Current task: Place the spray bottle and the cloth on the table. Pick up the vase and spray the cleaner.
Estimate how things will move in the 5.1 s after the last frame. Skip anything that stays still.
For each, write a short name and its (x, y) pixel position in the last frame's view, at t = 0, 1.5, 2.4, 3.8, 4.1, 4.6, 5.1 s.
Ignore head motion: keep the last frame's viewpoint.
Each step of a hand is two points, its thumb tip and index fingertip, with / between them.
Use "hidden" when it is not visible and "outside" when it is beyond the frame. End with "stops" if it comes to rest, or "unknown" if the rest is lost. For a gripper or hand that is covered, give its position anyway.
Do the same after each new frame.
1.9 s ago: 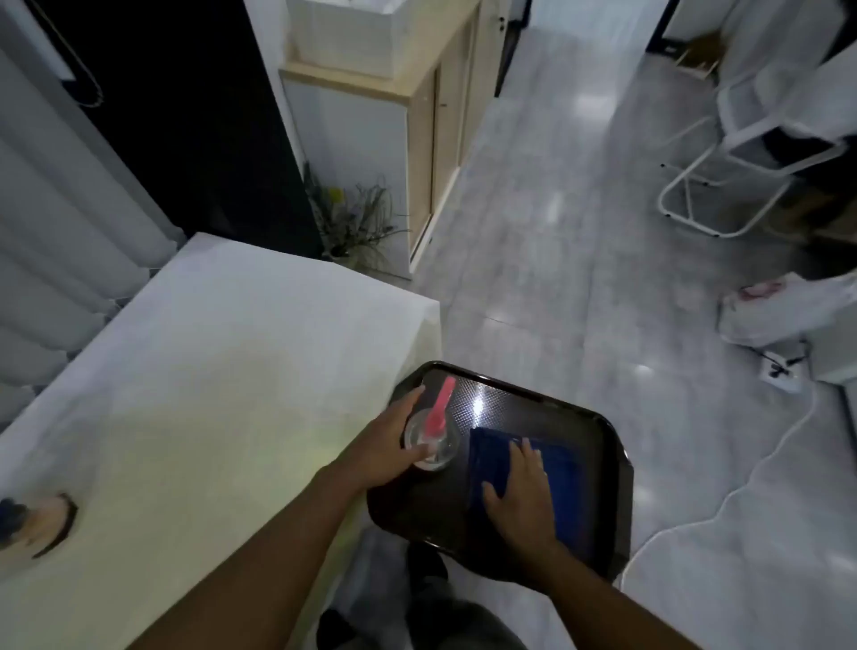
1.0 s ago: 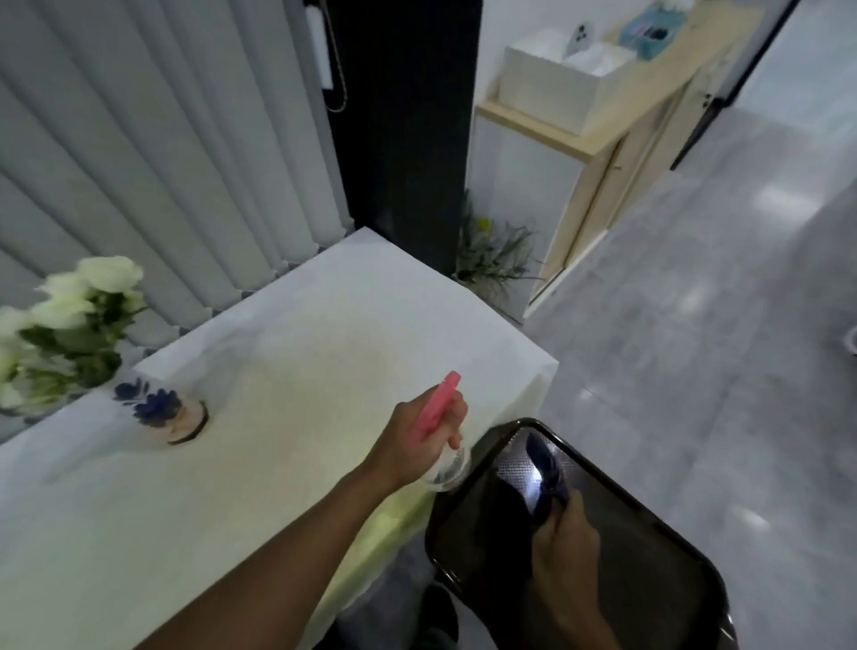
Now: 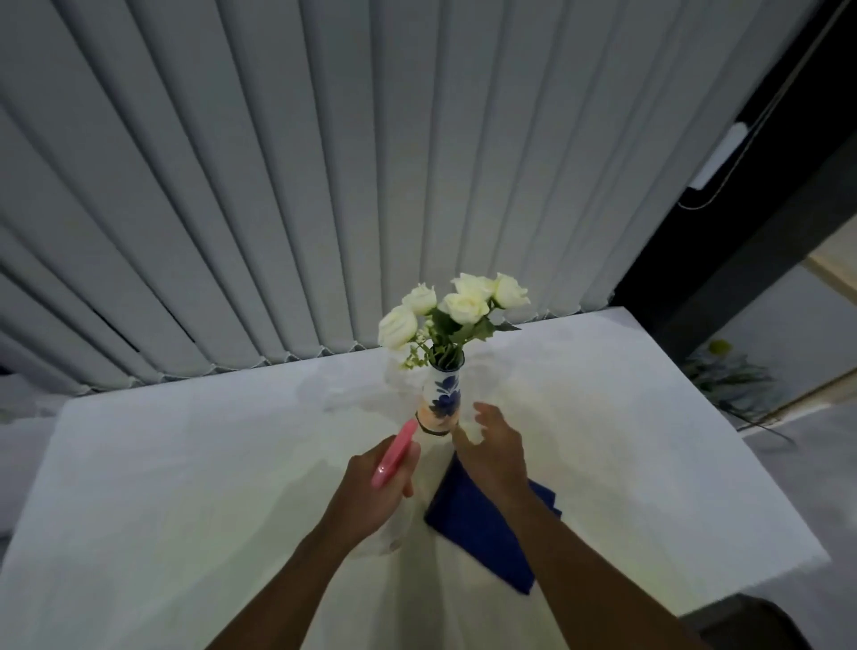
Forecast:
clear spray bottle with pink trigger: (392, 496) (408, 482) (361, 444) (402, 494) (360, 459) (350, 462) (353, 472)
blue and white vase with white roses: (443, 385) (475, 291) (477, 306) (451, 310) (452, 357) (444, 386) (448, 387)
left hand: (414, 446)/(418, 460) (422, 371)/(434, 415) (376, 335)/(403, 376) (394, 389)/(410, 432) (389, 420)/(377, 426) (373, 437)/(357, 424) (426, 421)/(427, 397)
right hand: (450, 424)/(472, 401) (469, 240)/(483, 244) (483, 255)/(487, 237) (431, 264)/(452, 273) (433, 330)/(447, 324) (428, 373)/(441, 367) (460, 441)/(465, 436)

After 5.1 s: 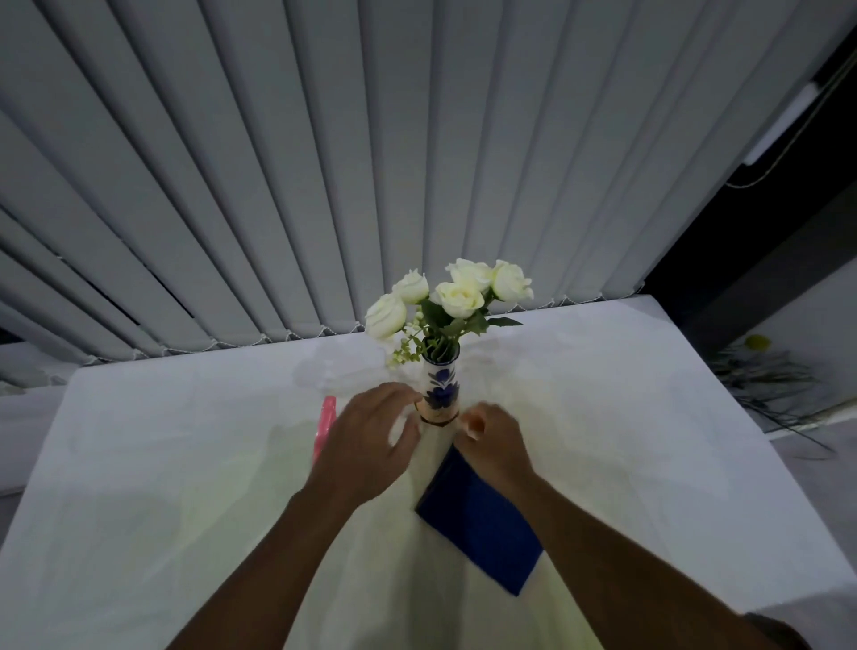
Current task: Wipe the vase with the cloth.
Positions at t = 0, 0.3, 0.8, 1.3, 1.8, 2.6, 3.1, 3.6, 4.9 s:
dark blue cloth: (482, 520) (486, 492) (532, 422) (450, 272) (490, 397) (483, 394) (495, 369) (469, 179) (455, 413)
blue and white vase with white roses: (441, 381) (440, 378) (453, 339) (436, 245) (424, 244) (419, 254) (434, 255) (430, 276) (423, 274)
left hand: (414, 415)/(418, 389) (455, 385)/(444, 364) (470, 290)/(463, 278) (446, 140)/(454, 169) (409, 128)/(413, 148) (396, 141)/(418, 151) (434, 149)/(426, 164) (412, 184)/(445, 185) (409, 163)/(446, 180)
right hand: (455, 435)/(461, 430) (448, 541)/(458, 489) (564, 396)/(546, 402) (465, 333)/(438, 288) (519, 393)/(493, 369) (486, 392)/(484, 346) (500, 363)/(485, 344) (468, 242)/(457, 175) (490, 357)/(470, 343)

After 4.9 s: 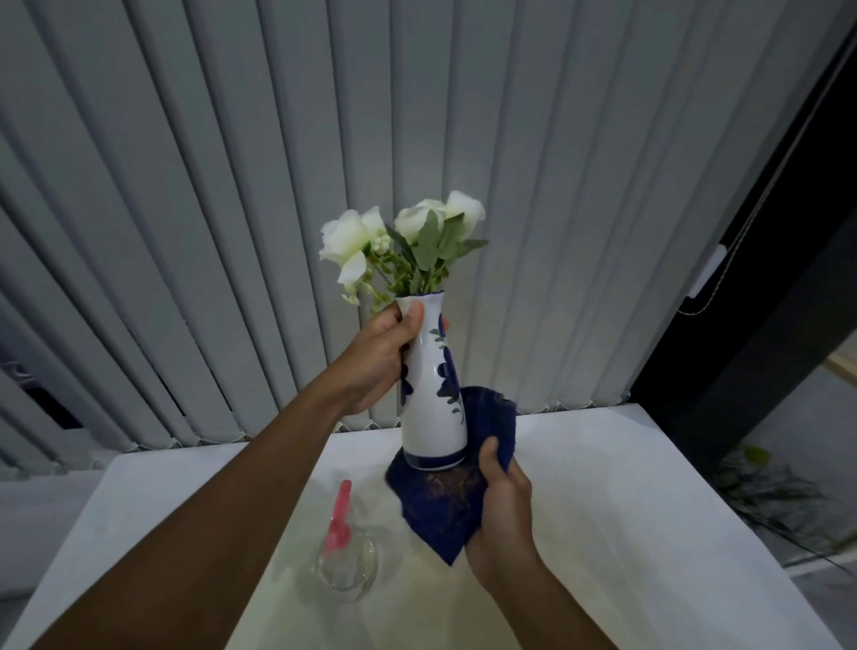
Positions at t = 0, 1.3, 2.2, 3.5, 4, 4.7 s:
dark blue cloth: (451, 482) (467, 476) (467, 464) (462, 494) (476, 471) (468, 373)
blue and white vase with white roses: (430, 375) (415, 366) (444, 371) (431, 371) (444, 390) (441, 388)
left hand: (422, 302)/(447, 313) (400, 300)/(422, 300) (457, 297)/(456, 306) (415, 298)/(436, 303) (456, 321)/(459, 325) (451, 324)/(452, 328)
right hand: (481, 443)/(465, 431) (502, 439)/(482, 439) (489, 442)/(472, 430) (494, 471)/(481, 456) (504, 457)/(488, 443) (467, 412)/(459, 376)

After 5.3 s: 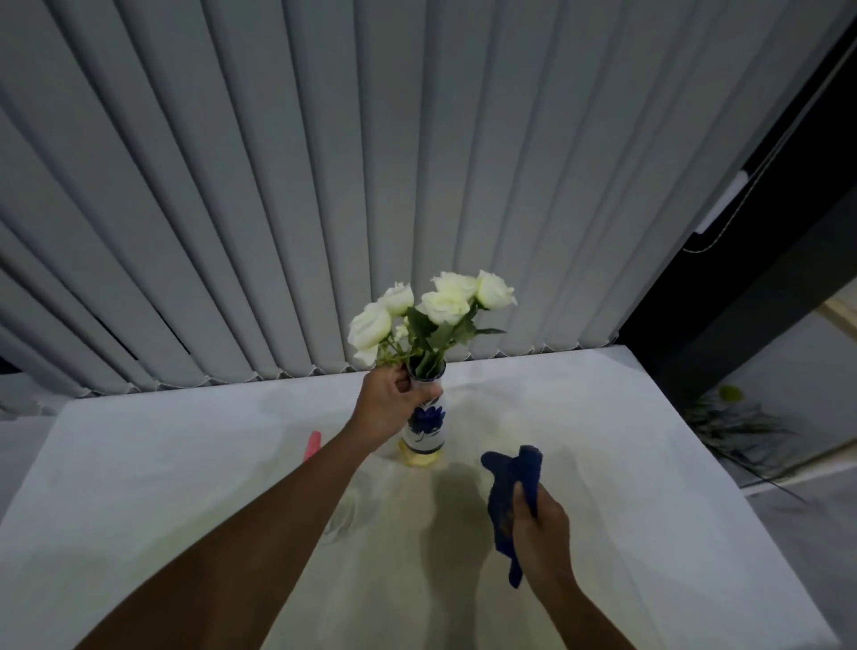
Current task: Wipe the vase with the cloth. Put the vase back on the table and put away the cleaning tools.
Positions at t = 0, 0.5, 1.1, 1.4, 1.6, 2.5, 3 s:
clear spray bottle with pink trigger: (335, 509) (335, 509) (335, 509) (335, 509) (319, 498) outside outside
dark blue cloth: (510, 499) (505, 510) (467, 504) (435, 507) (436, 517) outside outside
blue and white vase with white roses: (424, 405) (424, 422) (426, 427) (426, 427) (426, 427) (426, 427) hidden
left hand: (437, 392)/(428, 370) (437, 417)/(428, 398) (338, 405)/(362, 413) (289, 539)/(318, 483) (341, 491)/(344, 486) outside outside
right hand: (522, 490)/(506, 507) (520, 496)/(504, 509) (475, 492)/(459, 500) (447, 494)/(433, 508) (453, 506)/(436, 516) outside outside

